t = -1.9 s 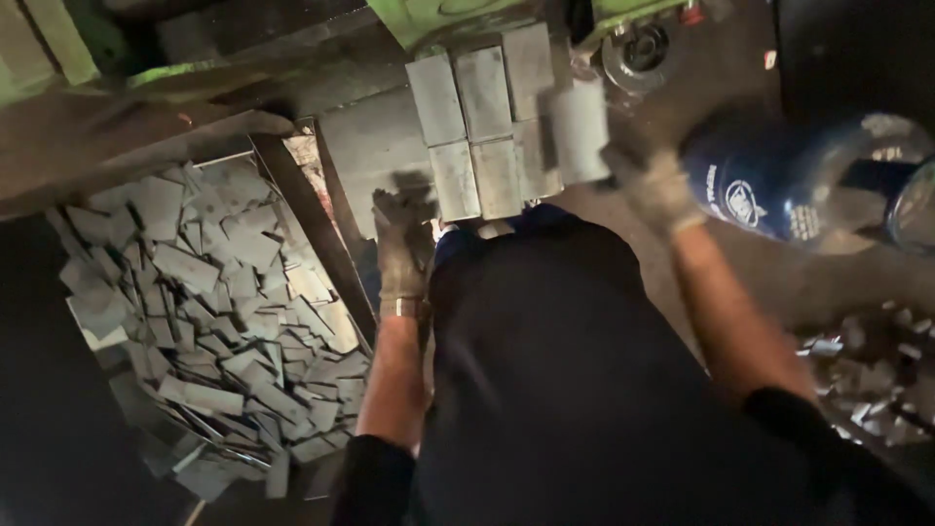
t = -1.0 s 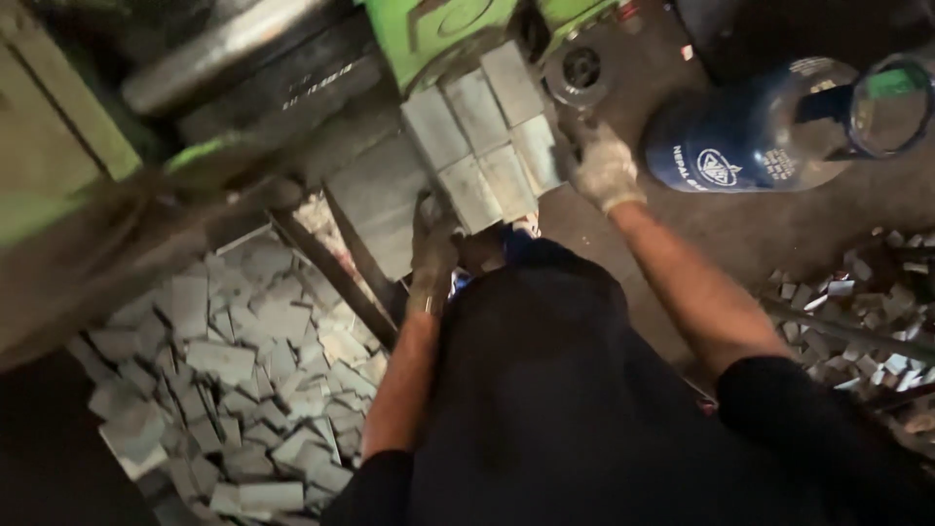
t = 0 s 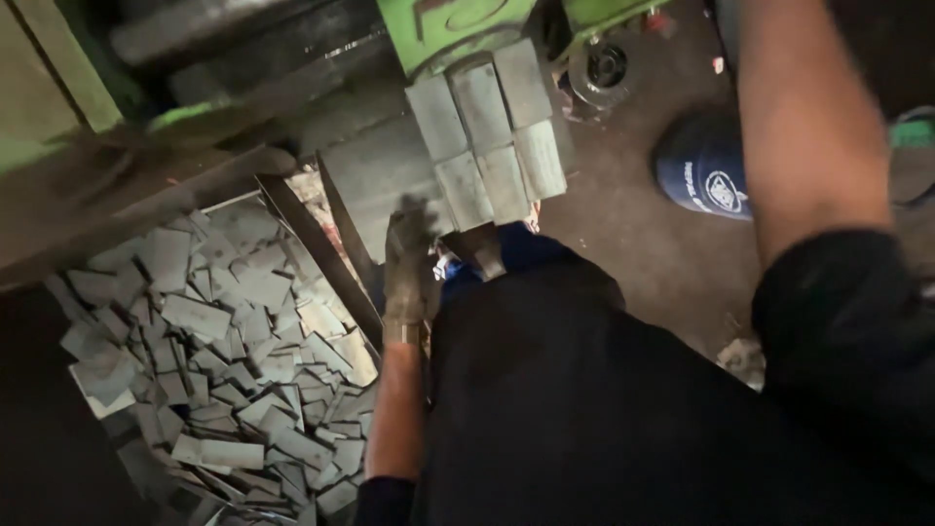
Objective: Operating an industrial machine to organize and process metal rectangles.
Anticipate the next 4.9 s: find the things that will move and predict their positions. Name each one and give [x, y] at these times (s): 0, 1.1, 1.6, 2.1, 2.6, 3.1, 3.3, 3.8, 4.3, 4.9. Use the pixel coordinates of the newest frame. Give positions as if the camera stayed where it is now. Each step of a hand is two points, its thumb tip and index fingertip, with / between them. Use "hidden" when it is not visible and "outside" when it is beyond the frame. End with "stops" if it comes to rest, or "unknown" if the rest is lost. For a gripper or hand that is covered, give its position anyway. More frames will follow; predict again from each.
grey rectangular metal plate: [728, 29] [501, 201] [509, 177] stops
grey rectangular metal plate: hidden hidden hidden hidden outside [484, 208] [478, 214] [477, 204] [473, 210] hidden
small stack of metal plates: [397, 231] [426, 225] [404, 217] [381, 212] [400, 230] [427, 219] [431, 227] [439, 227] [438, 228] [482, 237]
left hand: [421, 232]/[405, 200] [437, 235]/[422, 196] [421, 227]/[411, 196] [386, 209]/[394, 187] [398, 220]/[405, 199] [445, 226]/[431, 196] [450, 238]/[432, 201] [451, 234]/[444, 197] [458, 239]/[437, 201] [489, 251]/[480, 222]
right hand: outside/[756, 3] [506, 249]/[518, 196] [566, 111]/[603, 64] outside outside [507, 222]/[506, 195] [492, 229]/[496, 203] [483, 256]/[485, 210] [484, 251]/[487, 203] [485, 288]/[489, 205]

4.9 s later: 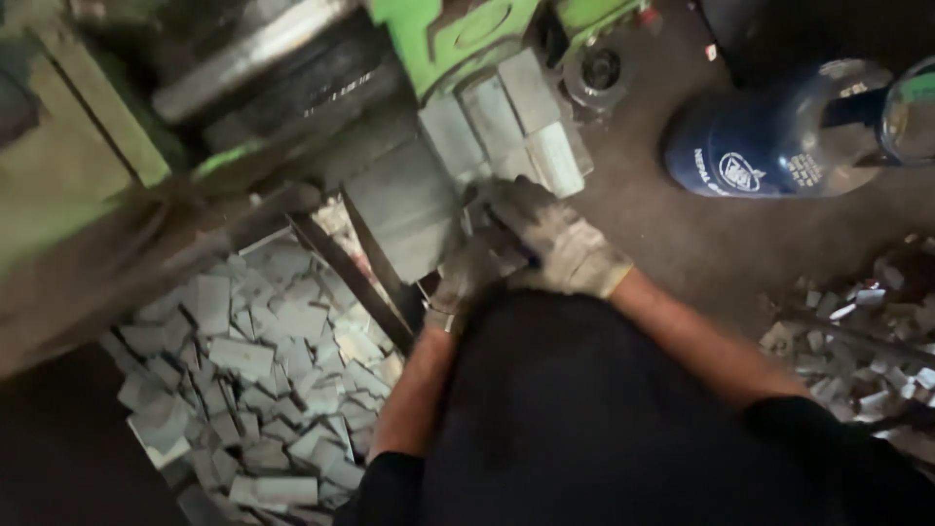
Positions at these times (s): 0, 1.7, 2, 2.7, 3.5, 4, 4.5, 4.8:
small stack of metal plates: [489, 226] outside hidden hidden hidden hidden hidden hidden
left hand: [498, 243]/[486, 218] [535, 161]/[533, 150] [535, 182]/[529, 168] [552, 159]/[539, 137] [564, 162]/[553, 137] [559, 172]/[543, 151] [538, 184]/[531, 167] [536, 191]/[528, 171]
right hand: [500, 270]/[491, 188] outside outside outside outside outside [604, 40]/[583, 42] outside

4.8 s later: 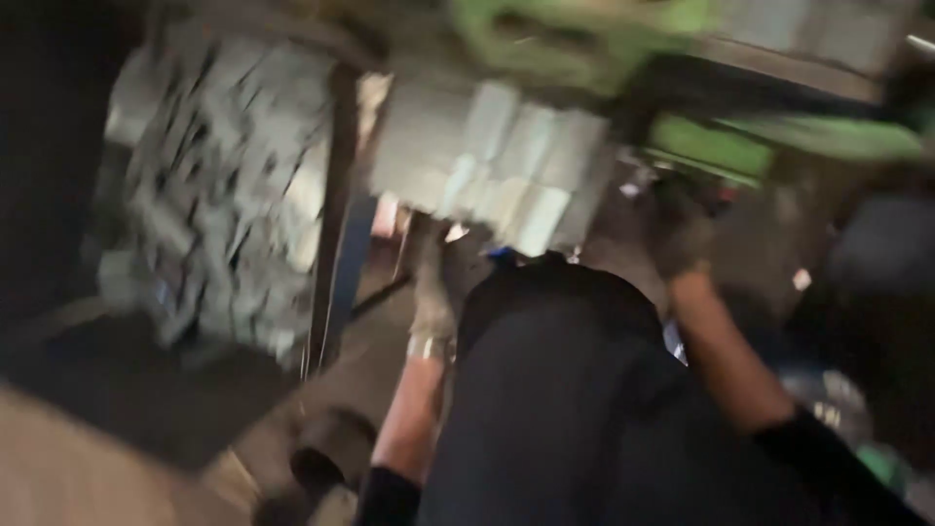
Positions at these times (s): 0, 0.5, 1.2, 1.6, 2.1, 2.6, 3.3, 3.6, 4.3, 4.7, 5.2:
bunch of grey metal plates: hidden hidden [309, 116] [333, 134] [353, 132] [295, 149] [170, 235] [127, 250] [136, 188] [196, 193] [246, 140]
grey rectangular metal plate: hidden hidden hidden hidden hidden hidden [227, 250] [221, 253] [109, 237] stops
left hand: [429, 237]/[458, 220] [319, 263]/[319, 245] [278, 332]/[250, 309] [281, 349]/[265, 324] [271, 351]/[246, 325] [270, 346]/[263, 323] [127, 288]/[142, 254] [127, 282]/[143, 256] [181, 239]/[203, 209] [176, 203]/[208, 161] [212, 125]/[259, 106]
right hand: [676, 190]/[663, 174] [600, 185]/[585, 170] [296, 154]/[315, 104] [327, 155]/[337, 120] [370, 152]/[359, 118] [300, 156]/[302, 138] [189, 242]/[207, 246] [146, 268]/[167, 275] [153, 216]/[184, 222] [211, 220]/[243, 205] [197, 219]/[122, 86]

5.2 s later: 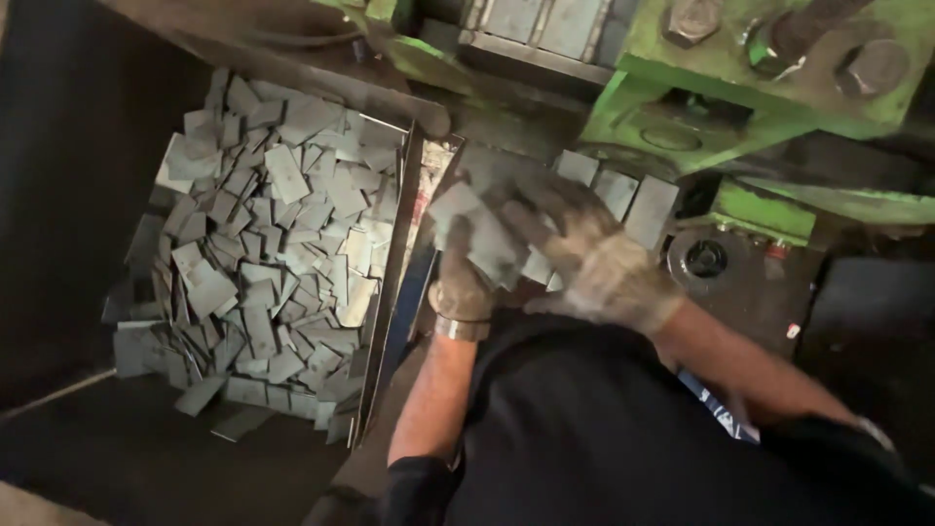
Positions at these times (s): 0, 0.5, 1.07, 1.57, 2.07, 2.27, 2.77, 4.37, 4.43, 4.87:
grey rectangular metal plate: [511, 15] [511, 15] [491, 25] [511, 60] [532, 95] [570, 229] [589, 217] [585, 205] stops
grey rectangular metal plate: [570, 26] [570, 26] [570, 26] [570, 26] [570, 26] [570, 26] [570, 26] hidden hidden [613, 245]
bunch of grey metal plates: [479, 231] [426, 247] [396, 242] [393, 252] [426, 246] [481, 238] [551, 217] [433, 245] [433, 241] [504, 216]
left hand: [456, 220]/[489, 201] [396, 227]/[431, 207] [380, 224]/[409, 209] [380, 233]/[408, 226] [423, 227]/[446, 216] [490, 227]/[508, 213] [562, 233]/[564, 194] [442, 234]/[460, 232] [441, 230]/[459, 229] [514, 233]/[526, 211]
right hand: [520, 311]/[510, 203] [446, 174]/[457, 137] [460, 41]/[500, 5] unknown

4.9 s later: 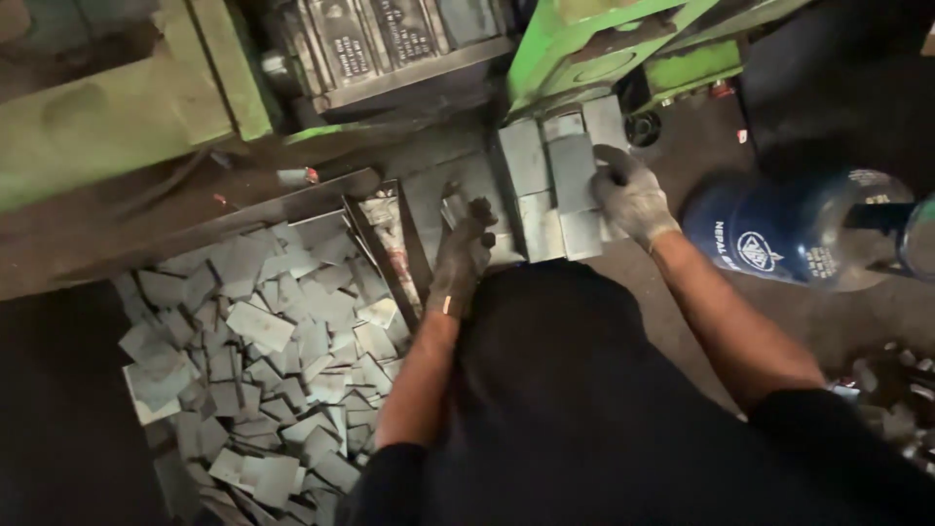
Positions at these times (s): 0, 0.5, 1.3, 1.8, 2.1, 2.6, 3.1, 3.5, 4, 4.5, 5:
grey rectangular metal plate: [573, 172] [564, 143] stops
grey rectangular metal plate: [467, 20] [467, 20] [463, 12] [443, 106] [432, 157] [599, 126] stops
bunch of grey metal plates: [456, 212] [485, 181] [440, 227] [419, 237] [450, 222] [469, 193] [515, 229] [499, 214] [476, 209] [403, 162] [335, 31]
left hand: [476, 222]/[472, 194] [501, 195]/[481, 167] [462, 224]/[435, 189] [444, 242]/[421, 211] [479, 236]/[468, 202] [487, 202]/[473, 179] [513, 224]/[493, 211] [499, 217]/[489, 204] [456, 195]/[474, 181] [385, 196]/[392, 172] [382, 258]/[390, 235]
right hand: [593, 175]/[592, 150] [578, 166]/[593, 128] [435, 68]/[453, 28] unknown

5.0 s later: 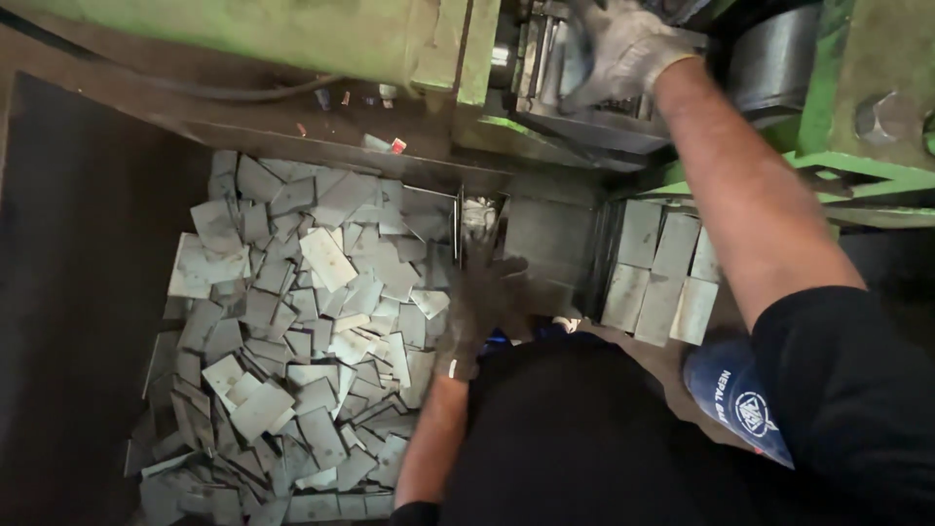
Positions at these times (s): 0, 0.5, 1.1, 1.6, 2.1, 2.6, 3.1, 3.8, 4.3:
bunch of grey metal plates: [576, 58] [628, 75] [627, 58] [619, 62] [646, 66] stops
left hand: [484, 262]/[492, 244] [466, 258]/[509, 231] [485, 253]/[518, 234] [480, 266]/[508, 251] [486, 274]/[516, 266] [549, 253]/[588, 246] [617, 278]/[619, 265] [607, 285]/[596, 270] [583, 305]/[576, 282]
right hand: [563, 110]/[580, 2] [638, 111]/[668, 15] [671, 81]/[661, 45] [625, 79]/[616, 29] [564, 72]/[576, 24] [737, 262]/[780, 236] [800, 257]/[792, 253] [727, 271]/[699, 292] [710, 299]/[700, 299]

